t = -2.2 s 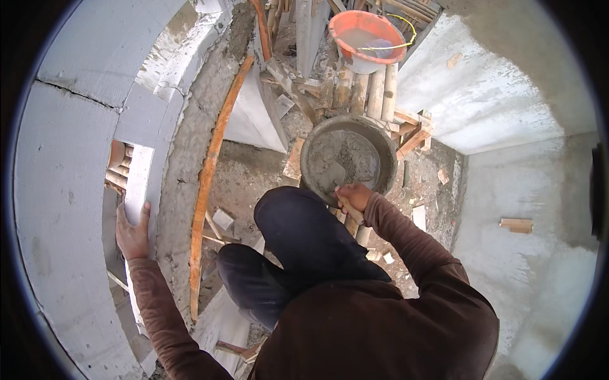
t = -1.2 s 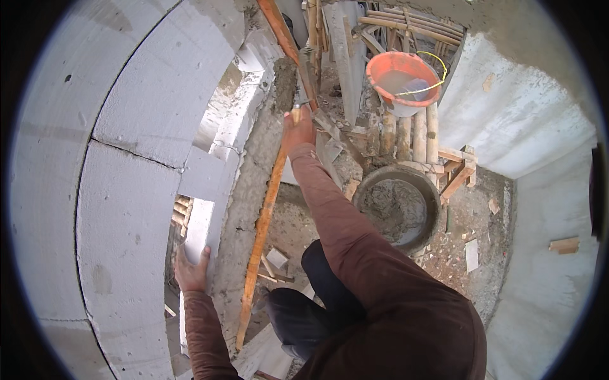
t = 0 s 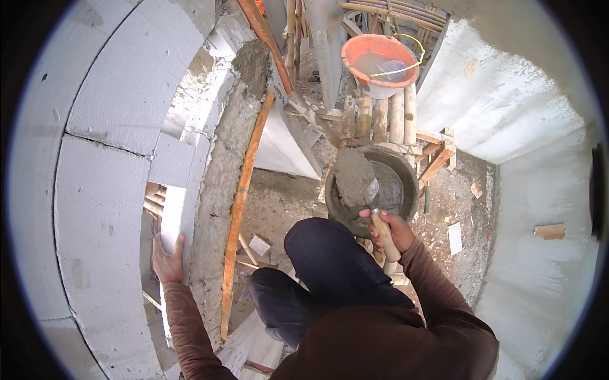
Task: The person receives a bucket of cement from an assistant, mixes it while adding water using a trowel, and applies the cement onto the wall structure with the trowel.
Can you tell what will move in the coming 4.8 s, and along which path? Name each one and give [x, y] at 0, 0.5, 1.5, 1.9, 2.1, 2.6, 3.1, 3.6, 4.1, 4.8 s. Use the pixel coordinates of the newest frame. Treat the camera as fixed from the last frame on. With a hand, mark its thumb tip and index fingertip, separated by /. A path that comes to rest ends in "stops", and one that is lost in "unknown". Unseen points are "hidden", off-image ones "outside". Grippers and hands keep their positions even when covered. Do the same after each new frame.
steel trowel with wooden handle: [369, 203] [381, 64] [377, 196] [362, 215] [369, 196] [370, 44] [224, 87] [374, 200] [370, 205] [279, 47]
right hand: [380, 211]/[363, 213] [349, 63]/[366, 57] [374, 210]/[382, 209] [371, 223]/[361, 228] [378, 208]/[360, 209] [333, 43]/[355, 39] [227, 121]/[237, 100] [369, 213]/[376, 218] [376, 214]/[363, 218] [262, 54]/[281, 51]

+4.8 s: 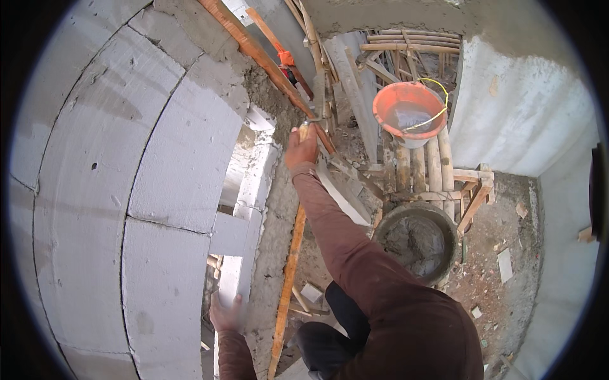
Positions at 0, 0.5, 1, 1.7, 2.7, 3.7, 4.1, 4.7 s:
steel trowel with wooden handle: [308, 120] [378, 194] [406, 266] [404, 179] [420, 231] [401, 247] [400, 77] [217, 172]
right hand: [295, 129]/[311, 123] [379, 212]/[376, 206] [402, 268]/[403, 274] [409, 207]/[393, 187] [427, 251]/[429, 239] [413, 259]/[396, 259] [365, 96]/[384, 71] [215, 219]/[225, 186]

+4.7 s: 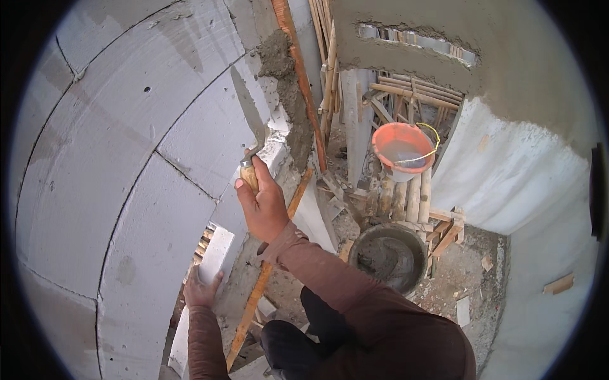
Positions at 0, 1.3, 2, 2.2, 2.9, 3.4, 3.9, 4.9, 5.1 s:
steel trowel with wooden handle: [253, 144] [389, 229] [209, 127] [294, 173] [372, 278] [384, 253] [432, 97] [396, 269] [407, 270]
left hand: [222, 275]/[199, 269] [219, 275]/[197, 268] [217, 276]/[193, 268] [220, 274]/[197, 267] [217, 272]/[193, 264] [216, 274]/[193, 265] [193, 269]/[185, 266] [186, 272]/[185, 273] [190, 273]/[188, 274]
right hand: [239, 182]/[252, 159] [400, 247]/[383, 241] [189, 164]/[210, 138] [284, 209]/[286, 186] [375, 281]/[375, 284] [393, 262]/[378, 263] [396, 88]/[416, 85] [403, 271]/[406, 269] [410, 274]/[416, 274]

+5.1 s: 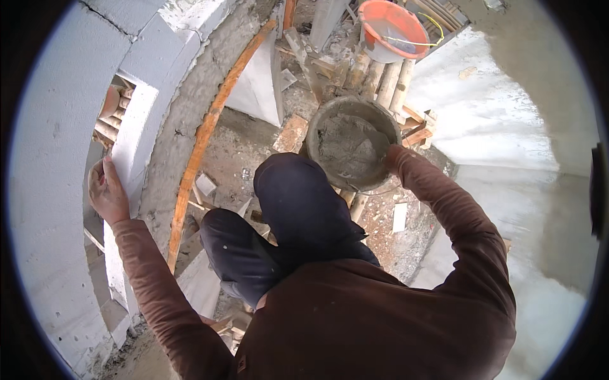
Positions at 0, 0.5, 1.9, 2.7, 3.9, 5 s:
steel trowel with wooden handle: [375, 158] [345, 155] [337, 176] [370, 170] [357, 154] [357, 154]
left hand: [107, 159]/[106, 162] [108, 157]/[105, 160] [112, 171]/[108, 178] [113, 159]/[114, 170] [129, 166]/[122, 171] [108, 202]/[104, 204]
right hand: [378, 163]/[383, 165] [362, 145]/[343, 154] [339, 173]/[340, 184] [372, 173]/[373, 173] [406, 156]/[412, 169] [405, 40]/[393, 32]

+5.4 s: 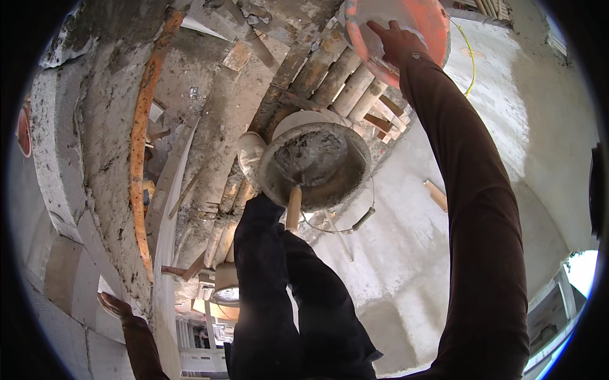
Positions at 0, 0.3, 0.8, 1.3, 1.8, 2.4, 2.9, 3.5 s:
translucent plastic water scoop: [396, 34] [406, 31] [418, 88] [345, 217] [325, 205] [326, 202] [389, 176] [401, 48]
left hand: [101, 293]/[92, 286] [102, 292]/[95, 286] [101, 284]/[94, 275] [96, 277]/[93, 268] [96, 277]/[88, 270] [98, 284]/[95, 275] [98, 283]/[92, 274] [100, 284]/[97, 274]
right hand: [390, 42]/[370, 25] [392, 40]/[381, 31] [436, 120]/[447, 120] [357, 216]/[364, 209] [340, 200]/[342, 195] [322, 199]/[336, 198] [412, 191]/[421, 187] [409, 57]/[417, 57]

